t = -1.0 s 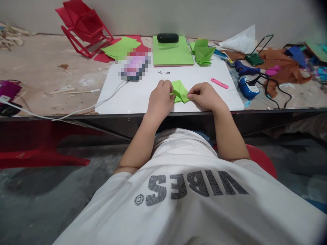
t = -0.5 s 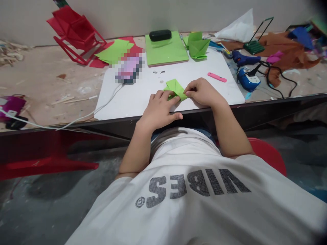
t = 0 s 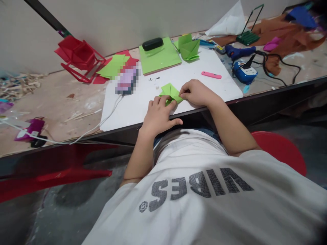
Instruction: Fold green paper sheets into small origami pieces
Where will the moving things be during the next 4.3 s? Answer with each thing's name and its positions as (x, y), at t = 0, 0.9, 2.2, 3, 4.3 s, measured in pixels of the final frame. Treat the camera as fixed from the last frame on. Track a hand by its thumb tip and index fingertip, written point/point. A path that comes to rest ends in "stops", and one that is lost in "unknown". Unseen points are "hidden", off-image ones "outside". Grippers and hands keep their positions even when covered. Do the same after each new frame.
left hand: (186, 119)/(176, 105) (178, 119)/(174, 100) (178, 114)/(175, 103) (166, 101)/(170, 96) (175, 108)/(171, 96)
right hand: (178, 98)/(177, 98) (175, 98)/(176, 97) (180, 102)/(169, 102) (181, 102)/(172, 103) (181, 101)/(176, 99)

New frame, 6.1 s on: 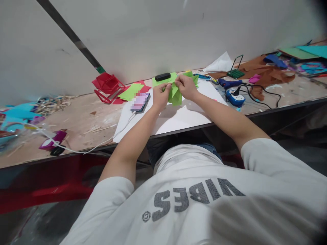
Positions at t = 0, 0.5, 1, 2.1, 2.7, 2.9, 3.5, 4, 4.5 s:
left hand: (172, 82)/(173, 86) (174, 85)/(174, 88) (180, 90)/(174, 92) (177, 92)/(172, 90) (177, 94)/(173, 93) (178, 94)/(173, 93) (175, 92)/(171, 91) (176, 97)/(173, 92) (173, 94)/(171, 90)
right hand: (171, 81)/(173, 84) (174, 80)/(173, 84) (174, 80)/(175, 85) (171, 79)/(178, 82) (172, 77)/(177, 87) (172, 78)/(178, 88) (171, 78)/(177, 86) (174, 86)/(179, 87) (175, 88)/(179, 84)

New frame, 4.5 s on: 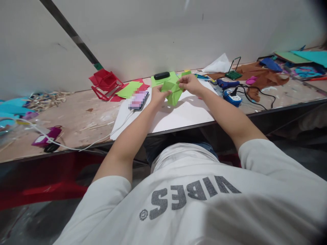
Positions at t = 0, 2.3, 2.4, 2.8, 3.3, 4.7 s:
small green origami paper piece: (172, 93) (156, 79) (156, 80) (155, 82) (165, 79) (170, 86)
left hand: (171, 92)/(170, 88) (161, 73)/(160, 80) (156, 71)/(156, 77) (146, 73)/(150, 78) (153, 72)/(151, 76) (165, 85)/(161, 84)
right hand: (174, 87)/(178, 83) (155, 88)/(166, 94) (155, 89)/(165, 94) (157, 95)/(163, 97) (164, 84)/(171, 87) (168, 86)/(173, 84)

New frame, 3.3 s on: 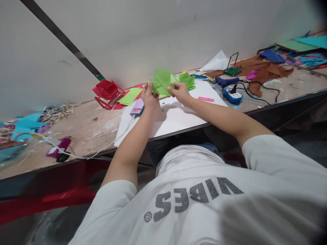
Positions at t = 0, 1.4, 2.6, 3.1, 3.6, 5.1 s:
small green origami paper piece: (163, 82) (168, 89) (167, 91) (168, 96) (170, 87) (169, 96)
left hand: (150, 77)/(149, 81) (163, 89)/(160, 88) (163, 87)/(157, 88) (167, 92)/(163, 94) (168, 88)/(160, 87) (168, 91)/(163, 91)
right hand: (162, 88)/(169, 90) (165, 90)/(171, 87) (169, 90)/(174, 89) (170, 92)/(173, 93) (169, 84)/(177, 84) (171, 92)/(174, 93)

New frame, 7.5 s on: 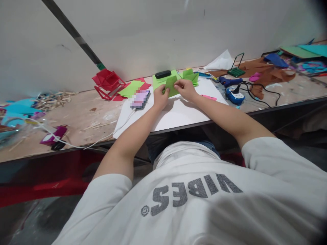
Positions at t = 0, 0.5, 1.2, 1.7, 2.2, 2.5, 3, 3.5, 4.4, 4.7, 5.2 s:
small green origami paper piece: (172, 86) (174, 87) (173, 89) (173, 89) (174, 92) (173, 90) (175, 92) (174, 92) (173, 92) (173, 92) (174, 88)
left hand: (173, 86)/(169, 89) (172, 88)/(169, 90) (170, 89)/(166, 89) (173, 88)/(169, 90) (171, 89)/(170, 92) (168, 87)/(166, 91) (174, 90)/(171, 93) (170, 89)/(167, 94) (167, 92)/(169, 91) (167, 91)/(168, 91) (172, 91)/(170, 88)

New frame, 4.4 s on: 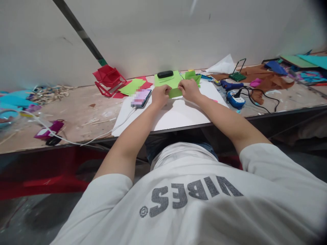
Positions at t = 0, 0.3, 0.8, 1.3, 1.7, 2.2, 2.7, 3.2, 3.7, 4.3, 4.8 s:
left hand: (168, 92)/(170, 91) (169, 91)/(169, 92) (174, 91)/(172, 88) (174, 87)/(171, 87) (177, 89)/(170, 88) (176, 88)/(172, 90) (175, 92)/(172, 90) (176, 87)/(171, 92) (176, 88)/(170, 93) (176, 89)/(170, 86) (178, 90)/(172, 90)
right hand: (174, 85)/(180, 89) (176, 85)/(181, 88) (174, 86)/(177, 84) (172, 88)/(179, 85) (172, 87)/(178, 87) (172, 84)/(179, 79) (172, 83)/(179, 83) (173, 87)/(179, 86) (173, 89)/(177, 88) (173, 87)/(176, 85) (175, 87)/(179, 89)

